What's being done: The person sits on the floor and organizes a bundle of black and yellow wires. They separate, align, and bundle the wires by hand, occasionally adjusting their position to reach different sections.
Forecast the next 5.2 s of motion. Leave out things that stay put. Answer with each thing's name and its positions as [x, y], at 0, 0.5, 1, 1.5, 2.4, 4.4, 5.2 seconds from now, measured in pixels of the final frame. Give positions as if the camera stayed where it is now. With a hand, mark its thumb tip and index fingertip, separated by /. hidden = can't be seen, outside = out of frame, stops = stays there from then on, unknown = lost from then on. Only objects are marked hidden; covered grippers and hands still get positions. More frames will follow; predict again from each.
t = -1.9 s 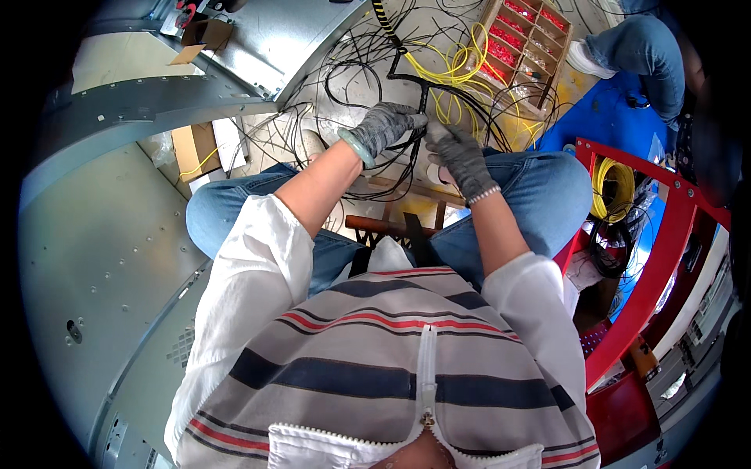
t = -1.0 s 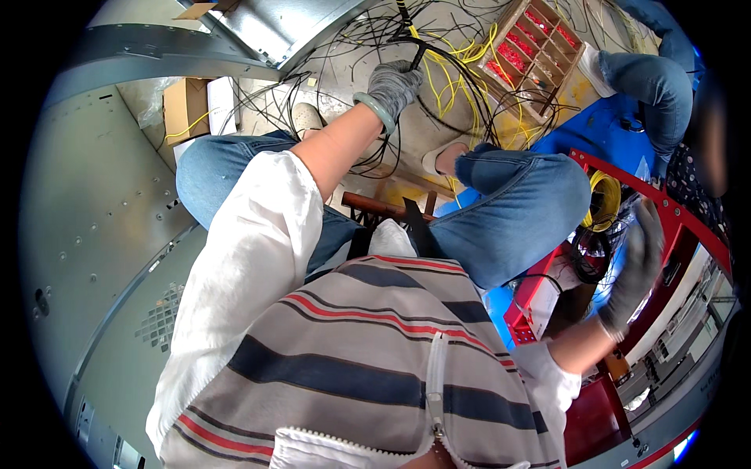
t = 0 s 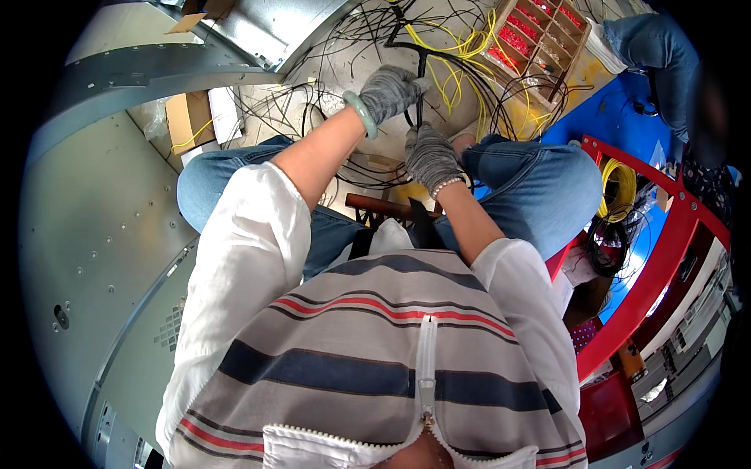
black and yellow wire bundle: [421, 77] [428, 79] [408, 62] [425, 67] [418, 58] [398, 65] [414, 65]
black spiral cable wrap: [418, 134] [403, 140] [564, 163] [524, 151] [463, 113] [556, 112] [459, 98]
left hand: [427, 82]/[419, 92] [436, 96]/[426, 100] [417, 73]/[414, 76] [433, 76]/[436, 79] [429, 63]/[430, 65] [409, 74]/[403, 85] [425, 70]/[427, 71]
right hand: [413, 136]/[422, 134] [416, 131]/[419, 121] [691, 396]/[704, 373] [460, 135]/[451, 120] [395, 125]/[395, 123] [626, 173]/[634, 167] [414, 121]/[413, 111]

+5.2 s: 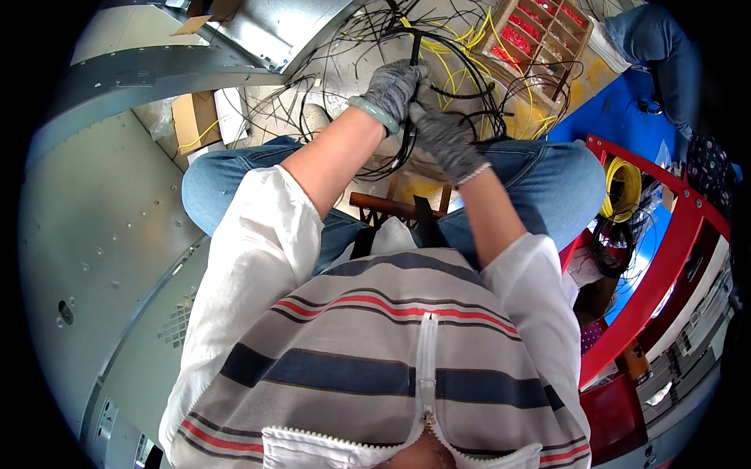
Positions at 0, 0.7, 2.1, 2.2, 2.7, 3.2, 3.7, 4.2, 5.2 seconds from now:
black spiral cable wrap: [460, 96] [412, 127] [461, 111] [461, 110] [442, 94] [516, 116] [463, 114] [468, 111] [436, 93]
left hand: [425, 69]/[428, 70] [422, 87]/[426, 96] [425, 79]/[412, 79] [423, 80]/[411, 80] [420, 85]/[419, 93] [415, 76]/[415, 81] [416, 76]/[419, 77] [417, 75]/[421, 75] [416, 82]/[419, 92]
right hand: [416, 120]/[415, 110] [410, 131]/[412, 126] [413, 117]/[420, 114] [415, 117]/[424, 114] [445, 111]/[454, 94] [674, 230]/[690, 215] [411, 113]/[418, 104] [425, 112]/[422, 114] [454, 107]/[453, 98]

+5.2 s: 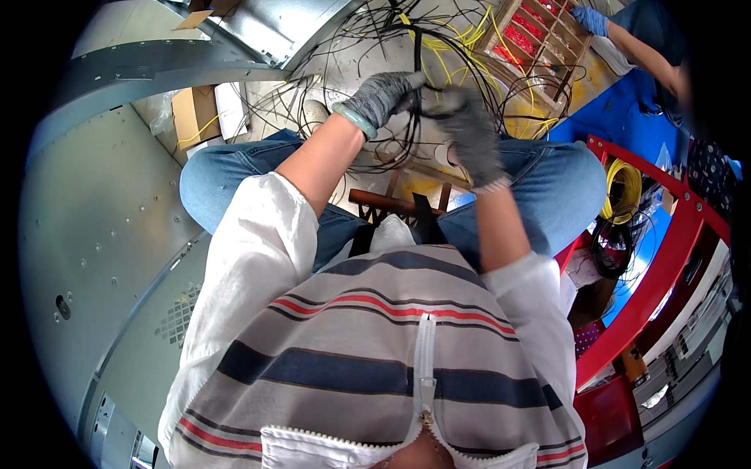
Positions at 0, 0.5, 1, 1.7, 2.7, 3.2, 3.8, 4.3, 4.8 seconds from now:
black and yellow wire bundle: [418, 66] [383, 50] [399, 55] [420, 47] [426, 46] [418, 62] [421, 71] [416, 72] [415, 56]
black spiral cable wrap: [437, 90] [552, 155] [401, 89] [519, 177] [522, 156] [522, 156] [522, 156] [522, 156] [513, 157]
left hand: [416, 79]/[419, 89] [390, 60]/[392, 67] [408, 64]/[410, 67] [430, 57]/[426, 63] [415, 21]/[408, 16] [424, 32]/[420, 40] [423, 36]/[428, 45] [425, 38]/[426, 45] [424, 56]/[421, 60]
right hand: [455, 105]/[454, 96] [706, 341]/[710, 321] [413, 114]/[414, 105] [411, 85]/[420, 87] [439, 119]/[431, 118] [405, 121]/[395, 136] [407, 115]/[407, 118] [397, 144]/[400, 139] [410, 102]/[410, 105]

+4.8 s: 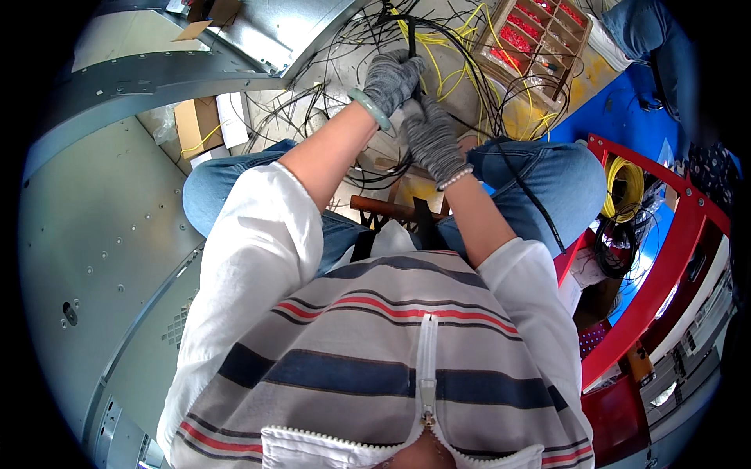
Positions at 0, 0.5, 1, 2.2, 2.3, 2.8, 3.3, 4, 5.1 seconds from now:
black and yellow wire bundle: [414, 61] [422, 68] [410, 63] [418, 71] [419, 71] [421, 74] [415, 75] [392, 64] [417, 75]
black spiral cable wrap: [507, 162] [521, 196] [556, 111] [408, 116] [408, 124] [411, 141] [442, 121] [557, 129] [404, 121]
left hand: [423, 61]/[420, 65] [418, 77]/[428, 82] [408, 67]/[416, 68] [420, 83]/[425, 92] [420, 89]/[424, 89] [420, 84]/[433, 89] [423, 82]/[425, 94] [401, 74]/[402, 80] [423, 90]/[420, 95]
right hand: [410, 107]/[410, 111] [417, 115]/[422, 111] [674, 202]/[649, 164] [431, 115]/[435, 114] [431, 117]/[428, 120] [427, 117]/[435, 108] [458, 103]/[468, 96] [729, 291]/[730, 270] [431, 114]/[431, 115]

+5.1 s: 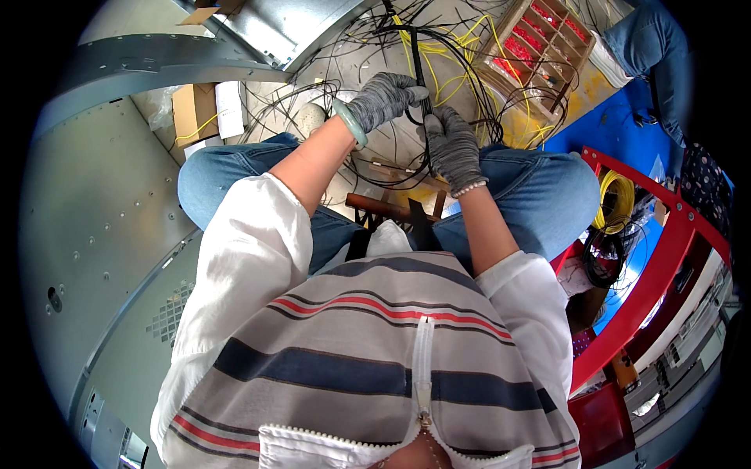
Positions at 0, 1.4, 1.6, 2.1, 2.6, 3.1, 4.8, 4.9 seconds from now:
black and yellow wire bundle: [420, 77] [423, 75] [425, 82] [430, 83] [425, 82] [385, 54] [395, 63] [397, 62]
black spiral cable wrap: [413, 120] [445, 99] [445, 103] [432, 123] [428, 126] [563, 143] stops
left hand: [426, 92]/[422, 97] [432, 104]/[417, 105] [433, 106]/[421, 106] [422, 101]/[428, 105] [431, 103]/[430, 111] [392, 68]/[393, 73] [400, 75]/[402, 82] [403, 74]/[405, 82]
right hand: [431, 117]/[431, 117] [427, 118]/[428, 116] [425, 122]/[425, 121] [437, 118]/[430, 112] [426, 127]/[425, 119] [715, 332]/[724, 296] [702, 292]/[702, 262] [704, 304]/[704, 271]

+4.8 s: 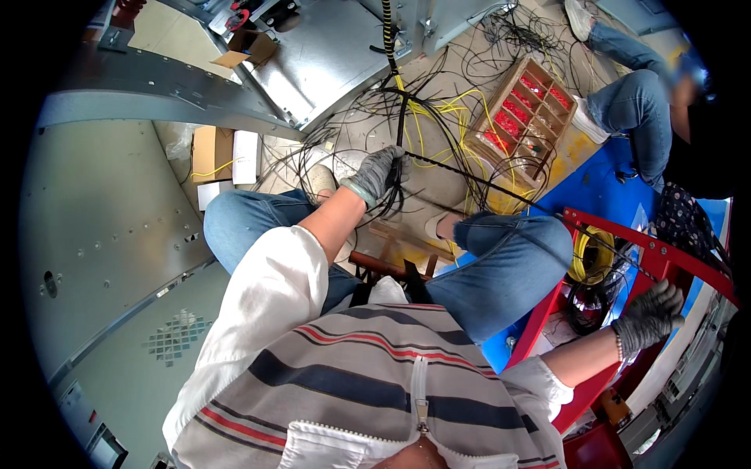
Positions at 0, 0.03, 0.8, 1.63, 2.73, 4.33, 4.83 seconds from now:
black and yellow wire bundle: [400, 137] [402, 137] [416, 157] [394, 137] [414, 143] [397, 145] [419, 151]
black spiral cable wrap: [540, 208] [540, 207] hidden [502, 191] [433, 188] hidden [422, 194]
left hand: [404, 149]/[405, 156] [406, 148]/[407, 155] [413, 174]/[409, 169] [401, 149]/[401, 154] [422, 156]/[424, 156] [403, 159]/[406, 157] [421, 170]/[421, 174]
right hand: [678, 310]/[676, 285] [684, 320]/[680, 293] [402, 196]/[403, 189] [585, 226]/[565, 209] [407, 194]/[407, 187] [488, 204]/[497, 189] [413, 198]/[413, 199]

